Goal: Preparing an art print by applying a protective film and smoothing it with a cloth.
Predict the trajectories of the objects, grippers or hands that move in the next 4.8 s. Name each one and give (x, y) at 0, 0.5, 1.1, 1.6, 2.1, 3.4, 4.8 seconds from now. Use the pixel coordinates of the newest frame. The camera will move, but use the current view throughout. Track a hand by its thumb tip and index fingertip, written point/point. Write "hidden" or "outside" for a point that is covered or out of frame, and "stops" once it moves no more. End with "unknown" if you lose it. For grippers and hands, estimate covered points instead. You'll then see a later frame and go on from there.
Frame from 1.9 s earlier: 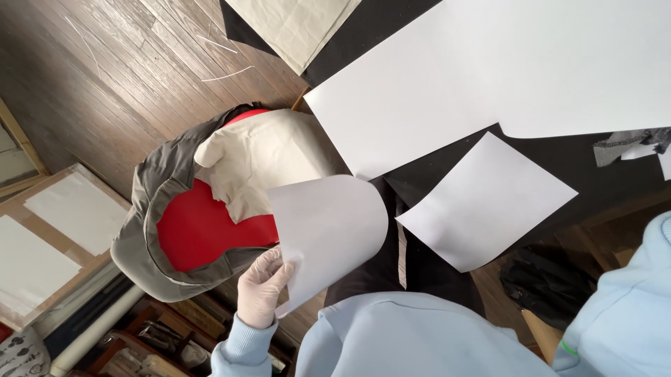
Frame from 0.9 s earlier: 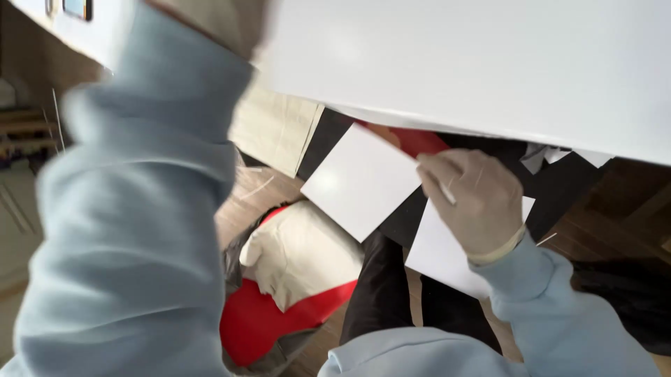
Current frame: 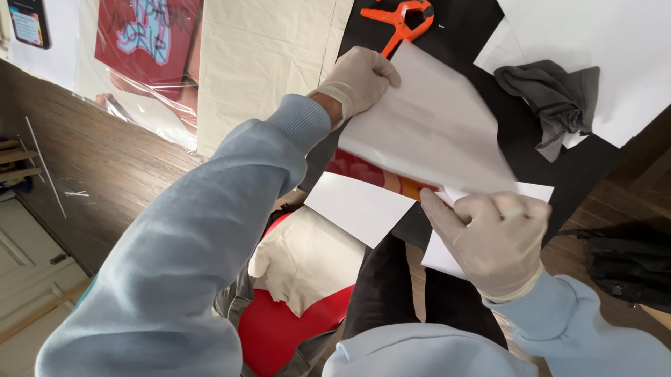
white protective film sheet: (432, 126) (412, 138) (415, 133) (410, 134) (400, 138) (401, 156) (391, 156)
red art print with white back: (377, 175) (374, 176) (358, 111) (358, 109) hidden (479, 145) (295, 191)
dark gray cloth: (553, 99) (553, 99) (553, 99) (553, 99) (553, 99) (553, 99) (511, 95)
left hand: (384, 81)/(395, 84) (383, 100)/(382, 99) (378, 170)/(396, 156) (376, 180)/(384, 170) (357, 181)/(358, 165) (365, 199)/(385, 207) (359, 211)/(367, 207)
right hand: (438, 197)/(428, 187) (427, 202)/(433, 195) (427, 208)/(414, 193) (415, 210)/(417, 194) (415, 213)/(414, 194) (414, 242)/(413, 223) (523, 85)/(512, 64)

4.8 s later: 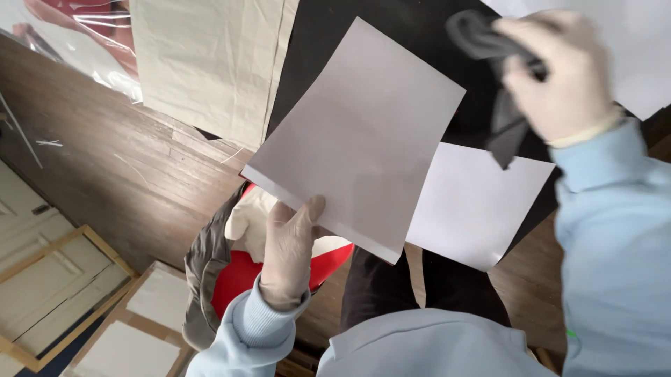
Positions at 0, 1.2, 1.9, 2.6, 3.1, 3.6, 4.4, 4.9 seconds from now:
white protective film sheet: (359, 138) (341, 153) (340, 149) (340, 150) (336, 156) (349, 140) stops
red art print with white back: (245, 176) (305, 98) (315, 87) (300, 113) (298, 121) (307, 99) (277, 154) (261, 184)
dark gray cloth: (501, 73) (392, 88) (354, 113) (333, 90) (320, 117) (463, 173) (390, 114) (346, 137)
left hand: (316, 202)/(331, 193) (311, 199)/(328, 191) (309, 195)/(328, 194) (307, 200)/(325, 204) (303, 199)/(319, 199) (299, 196)/(317, 197) (290, 198)/(316, 202) (299, 193)/(317, 195)
right hand: (518, 60)/(508, 33) (420, 101)/(402, 76) (393, 119)/(367, 99) (372, 91)/(352, 67) (367, 109)/(345, 88) (479, 160)/(472, 97) (432, 103)/(422, 87) (388, 138)/(369, 122)

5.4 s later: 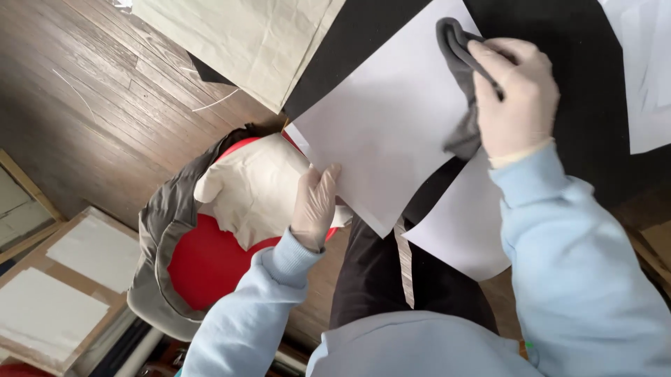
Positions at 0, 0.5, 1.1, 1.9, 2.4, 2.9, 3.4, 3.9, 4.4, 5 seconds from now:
white protective film sheet: (396, 117) (398, 109) (391, 111) (396, 114) (408, 102) (405, 111) (390, 115) (386, 108) (396, 96) (402, 94)
red art print with white back: (304, 129) (319, 112) (303, 149) (299, 151) (296, 155) (299, 153) (288, 155) (292, 152) (295, 136) (298, 136)
dark gray cloth: (463, 84) (405, 67) (416, 57) (438, 71) (363, 121) (427, 111) (431, 173) (459, 115) (410, 59) (339, 88)
glossy white paper sheet: hidden (295, 133) (295, 133) (285, 134) (284, 139) (286, 134) (284, 132) (281, 130) (283, 118) (285, 116)
left hand: (335, 166)/(344, 178) (348, 169)/(350, 151) (342, 169)/(347, 162) (334, 169)/(339, 169) (334, 168)/(339, 166) (334, 169)/(338, 166) (323, 169)/(313, 164) (322, 162)/(310, 163) (324, 150)/(316, 154) (320, 152)/(319, 158)
right hand: (467, 83)/(463, 61) (420, 92)/(416, 50) (436, 66)/(419, 27) (439, 84)/(424, 51) (388, 138)/(366, 114) (440, 136)/(427, 108) (435, 159)/(428, 131) (470, 104)/(464, 76) (419, 71)/(409, 43) (360, 113)/(338, 78)

